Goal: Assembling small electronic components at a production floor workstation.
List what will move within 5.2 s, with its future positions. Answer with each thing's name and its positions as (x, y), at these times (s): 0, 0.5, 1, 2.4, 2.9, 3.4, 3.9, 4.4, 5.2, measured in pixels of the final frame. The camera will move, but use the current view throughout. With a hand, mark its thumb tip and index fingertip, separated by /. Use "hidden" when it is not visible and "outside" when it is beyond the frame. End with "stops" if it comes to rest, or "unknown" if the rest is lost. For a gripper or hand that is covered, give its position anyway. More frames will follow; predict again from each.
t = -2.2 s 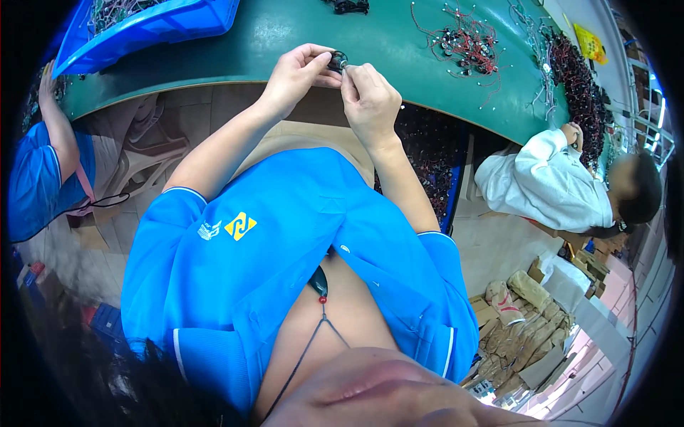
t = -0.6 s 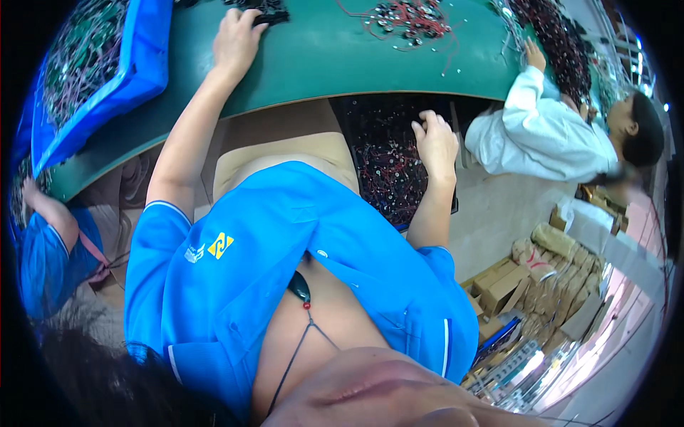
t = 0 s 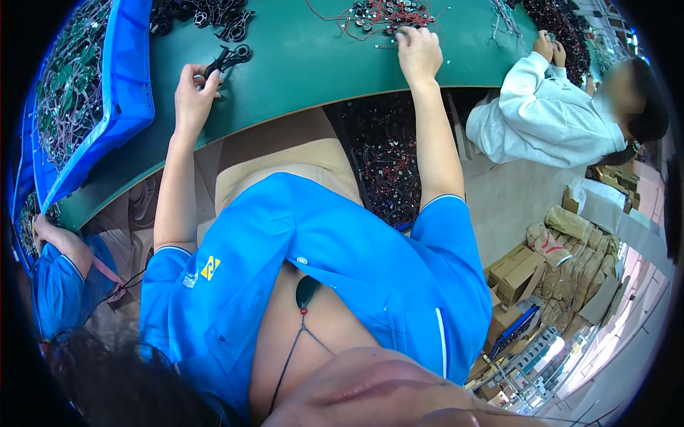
black plastic ring housing: (212, 70) (224, 70) (222, 79) (267, 108) (268, 104) (273, 98) (274, 97) (274, 100) (286, 105)
small round component with red wires: hidden (369, 20) (294, 52) (288, 89) (272, 105) (280, 104) (276, 101) (278, 102) hidden
left hand: (214, 73)/(211, 68) (213, 75)/(220, 66) (231, 82)/(231, 75) (258, 105)/(267, 94) (271, 103)/(279, 85) (268, 102)/(273, 87) (275, 110)/(276, 89) (275, 111)/(275, 91) (287, 109)/(288, 100)
right hand: (401, 34)/(405, 34) (368, 26)/(366, 24) (294, 50)/(287, 41) (285, 102)/(286, 99) (282, 110)/(285, 108) (286, 114)/(288, 116) (285, 114)/(285, 114) (285, 114)/(287, 114) (299, 116)/(305, 117)

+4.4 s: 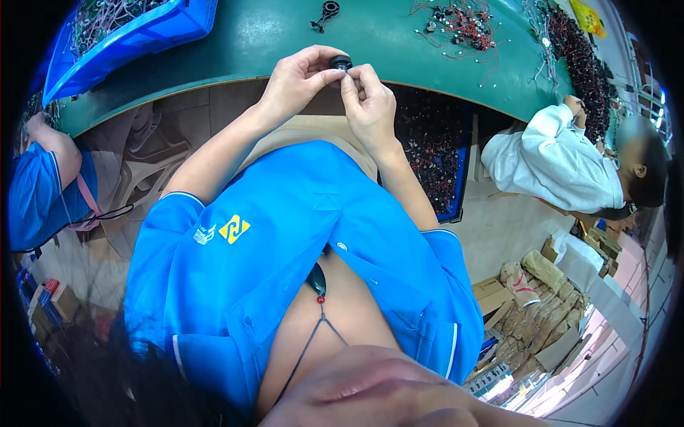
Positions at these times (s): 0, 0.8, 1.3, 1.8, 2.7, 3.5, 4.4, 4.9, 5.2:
black plastic ring housing: (340, 64) (348, 73) (435, 117) hidden hidden hidden hidden hidden hidden
black plastic ring housing: (327, 14) (327, 14) (321, 14) (316, 14) (324, 25) (341, 52) (340, 55) (382, 97) hidden
small round component with red wires: hidden hidden hidden (425, 36) (435, 4) (345, 55) (343, 64) hidden hidden
left hand: (339, 74)/(344, 55) (349, 77)/(353, 69) (355, 29)/(352, 13) (320, 19)/(311, 8) (320, 22)/(327, 12) (334, 48)/(347, 42) (338, 62)/(344, 48) (345, 66)/(347, 54) (321, 16)/outside
right hand: (345, 81)/(347, 82) (355, 89)/(360, 92) (437, 127)/(441, 129) (433, 41)/(432, 32) outside (344, 68)/(346, 70) (346, 74)/(347, 72) (392, 107)/(394, 105) (429, 87)/(433, 84)

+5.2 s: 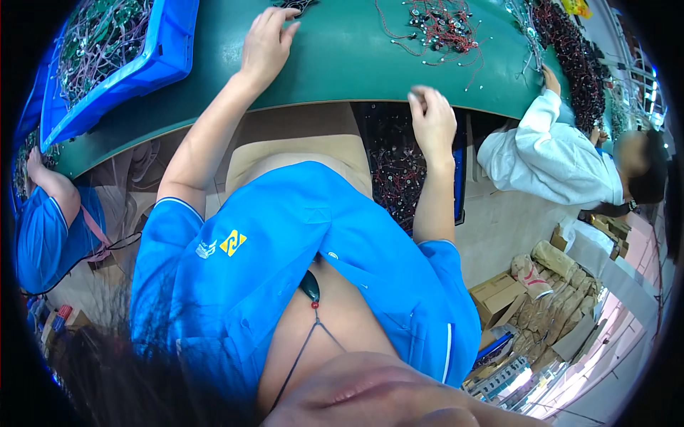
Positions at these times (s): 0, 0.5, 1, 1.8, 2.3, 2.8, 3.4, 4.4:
black plastic ring housing: hidden (306, 8) (341, 39) (350, 41) (360, 74) (333, 83) (339, 75) (336, 83)
small round component with red wires: hidden (410, 36) (402, 47) (385, 69) (374, 77) (357, 78) (355, 77) hidden
left hand: (298, 38)/(295, 21) (295, 13)/outside (302, 19)/(306, 2) (338, 48)/(337, 39) (336, 69)/(346, 63) (325, 67)/(326, 58) (337, 94)/(341, 79) (317, 89)/(333, 73)
right hand: (412, 98)/(416, 93) (408, 33)/(420, 37) (410, 36)/(411, 33) (382, 72)/(387, 60) (376, 80)/(377, 67) (357, 86)/(357, 86) (352, 84)/(356, 86) (341, 99)/(341, 103)

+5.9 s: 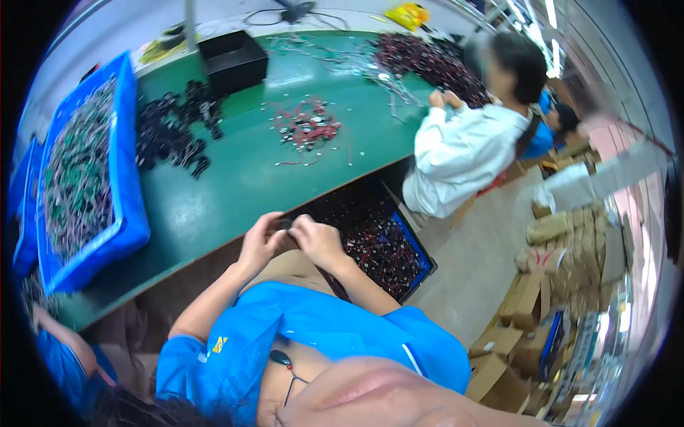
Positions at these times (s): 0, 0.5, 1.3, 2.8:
flat dark object: (173, 38) hidden hidden (145, 42)
left hand: (279, 234)/(278, 217) (255, 252)/(253, 237) (168, 205)/(173, 191) (86, 110)/(77, 100)
right hand: (295, 232)/(301, 230) (342, 220)/(344, 214) (268, 83)/(263, 81) (152, 46)/(156, 36)

